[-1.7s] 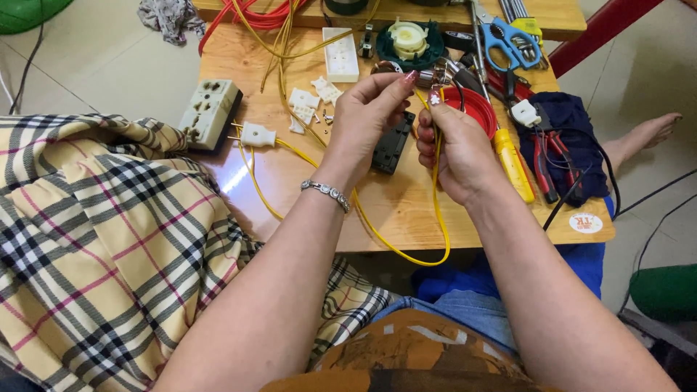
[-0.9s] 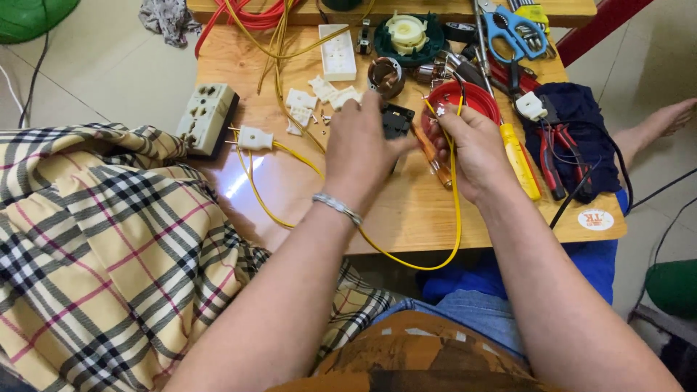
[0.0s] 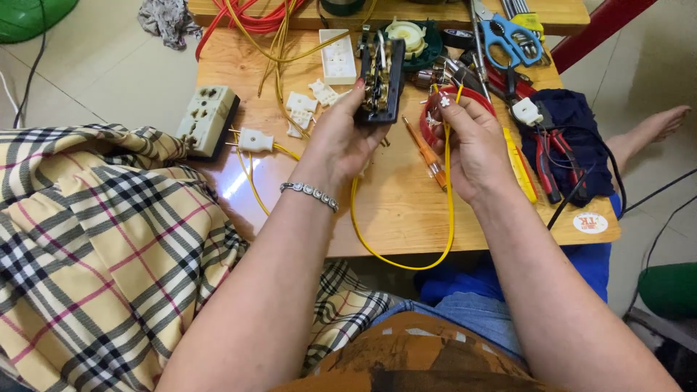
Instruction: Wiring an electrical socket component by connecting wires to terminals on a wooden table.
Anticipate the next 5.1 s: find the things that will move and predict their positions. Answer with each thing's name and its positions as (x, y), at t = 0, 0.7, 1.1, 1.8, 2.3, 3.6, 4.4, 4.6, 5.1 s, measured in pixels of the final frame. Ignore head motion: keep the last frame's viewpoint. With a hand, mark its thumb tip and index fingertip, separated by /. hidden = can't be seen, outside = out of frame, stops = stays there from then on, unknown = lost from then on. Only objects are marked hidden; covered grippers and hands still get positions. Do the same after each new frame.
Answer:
black socket base with brass terminals: (380, 81) (372, 79) (369, 87) (381, 87) (385, 88) (394, 89) (408, 95) (408, 106) (396, 103)
short yellow cord with white plug: (435, 266) (431, 266) (433, 266) (435, 265) (436, 265) (427, 271) (422, 274) stops
left hand: (360, 80)/(370, 86) (352, 79)/(391, 81) (365, 90)/(397, 79) (362, 85)/(407, 88) (349, 90)/(388, 108) (361, 76)/(388, 98) (385, 88)/(391, 100) (399, 85)/(397, 89) (380, 84)/(378, 84)
right hand: (442, 99)/(443, 99) (419, 109)/(413, 109) (411, 112)/(408, 113) (398, 114)/(400, 107) (399, 113)/(403, 107) (413, 114)/(407, 112) (416, 113)/(421, 113) (424, 118)/(431, 110) (418, 126)/(421, 110)

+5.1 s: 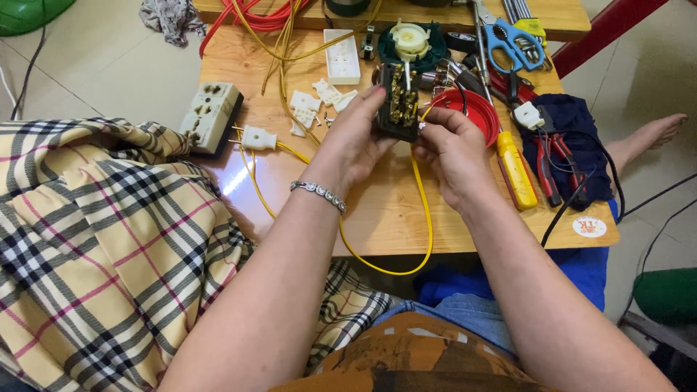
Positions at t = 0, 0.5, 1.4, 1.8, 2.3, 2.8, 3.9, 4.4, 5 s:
black socket base with brass terminals: (399, 102) (386, 105) (404, 112) (405, 113) (354, 88) (356, 86) (373, 86) (378, 89) (379, 88)
short yellow cord with white plug: (417, 270) (416, 270) (423, 278) (424, 278) (415, 247) stops
small orange screwdriver: (429, 159) (429, 159) (429, 159) (429, 159) (429, 159) (424, 144) (408, 131) stops
left hand: (382, 83)/(380, 83) (371, 90)/(364, 86) (391, 96)/(393, 88) (391, 94)/(393, 88) (336, 78)/(334, 71) (346, 91)/(341, 69) (361, 95)/(362, 64) (364, 99)/(367, 70) (364, 95)/(367, 67)
right hand: (419, 126)/(423, 110) (423, 125)/(424, 107) (435, 108)/(436, 87) (437, 108)/(444, 101) (433, 152)/(432, 145) (427, 154)/(431, 147) (417, 132)/(406, 135) (414, 134)/(402, 132) (418, 133)/(407, 131)

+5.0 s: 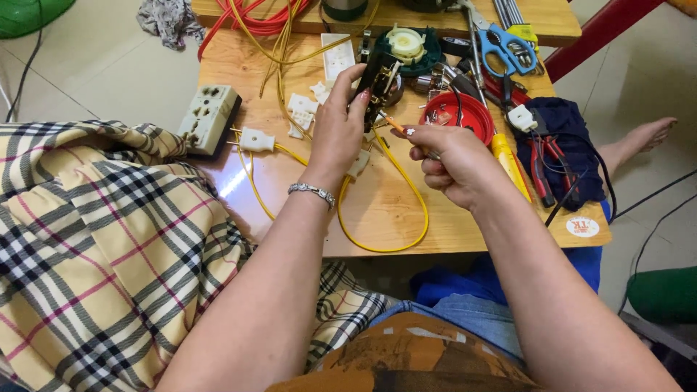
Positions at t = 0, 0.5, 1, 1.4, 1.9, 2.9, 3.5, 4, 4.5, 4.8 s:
small orange screwdriver: (404, 132) (405, 131) (402, 129) (418, 126) (405, 125) (413, 128) (403, 123) (412, 127) (404, 123) (408, 124)
left hand: (362, 96)/(365, 68) (359, 96)/(360, 68) (360, 93)/(362, 65) (358, 92)/(358, 66) (350, 92)/(348, 63) stops

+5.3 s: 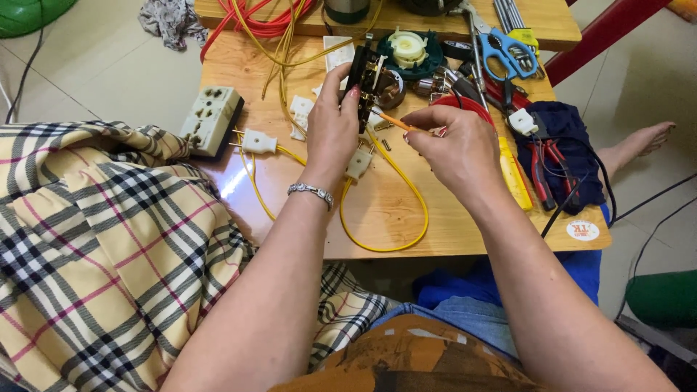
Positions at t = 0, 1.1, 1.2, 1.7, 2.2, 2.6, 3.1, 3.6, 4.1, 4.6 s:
black socket base with brass terminals: (365, 88) (346, 105) (350, 107) (376, 99) (386, 107) (397, 107) (389, 101) stops
short yellow cord with white plug: (412, 244) (418, 247) (418, 248) (421, 266) (426, 273) (428, 274) (423, 272) stops
small orange screwdriver: (409, 128) (412, 149) (412, 152) (416, 162) (421, 174) stops
left hand: (351, 94)/(352, 66) (334, 91)/(326, 88) (336, 92)/(328, 88) (358, 86)/(352, 80) (383, 87)/(378, 88) (397, 97)/(380, 89) (406, 116)/(390, 103) (392, 118)/(385, 103) (393, 118)/(385, 97) (395, 120)/(389, 97)
right hand: (411, 138)/(409, 127) (415, 164)/(417, 144) (417, 163)/(417, 144) (387, 148)/(394, 122) (404, 128)/(407, 108) (419, 113)/(420, 109) (413, 113)/(416, 112) (419, 128)/(411, 110) (420, 119)/(416, 114) (418, 107)/(417, 101)

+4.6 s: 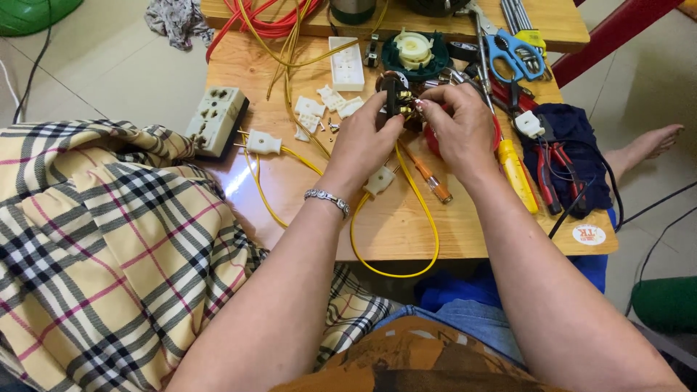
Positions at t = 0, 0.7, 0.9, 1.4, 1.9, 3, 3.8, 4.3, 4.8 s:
left hand: (400, 120)/(395, 97) (395, 119)/(391, 99) (397, 119)/(392, 99) (396, 118)/(388, 99) (394, 119)/(387, 104) (400, 120)/(385, 110) (392, 125)/(376, 85) stops
right hand: (423, 107)/(423, 102) (418, 110)/(421, 106) (418, 114)/(420, 108) (417, 116)/(420, 112) (414, 121)/(419, 117) (417, 117)/(418, 113) (410, 121)/(412, 118) (414, 117)/(416, 112) (412, 116)/(414, 113)

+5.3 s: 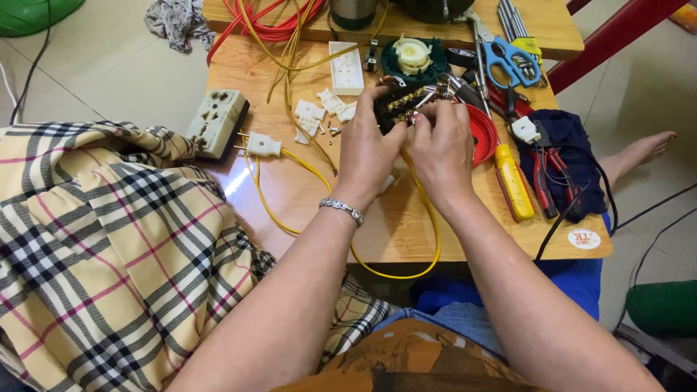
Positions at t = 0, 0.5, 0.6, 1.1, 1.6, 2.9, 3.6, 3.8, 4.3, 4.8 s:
black socket base with brass terminals: (399, 106) (396, 106) (393, 106) (393, 99) (393, 99) (347, 102) (362, 96) (366, 96) (372, 96) (375, 98)
short yellow cord with white plug: (426, 271) (426, 271) (425, 272) (425, 268) (424, 266) (420, 258) (417, 256) stops
small orange screwdriver: (413, 159) (413, 159) (413, 159) (413, 159) (413, 159) (413, 159) (423, 158) (414, 137) (403, 132) (402, 130)
left hand: (404, 125)/(383, 86) (402, 127)/(380, 91) (400, 127)/(377, 91) (394, 116)/(372, 84) (395, 123)/(375, 82) (370, 104)/(330, 103) (367, 114)/(343, 81) (367, 118)/(349, 81) (367, 120)/(358, 79) (369, 123)/(365, 77)
right hand: (418, 121)/(421, 116) (413, 124)/(416, 119) (410, 124)/(410, 121) (415, 129)/(412, 120) (417, 131)/(406, 116) (431, 136)/(421, 113) (417, 162)/(419, 155) (419, 147)/(421, 140) (413, 138)/(406, 129) (412, 136)/(405, 124)

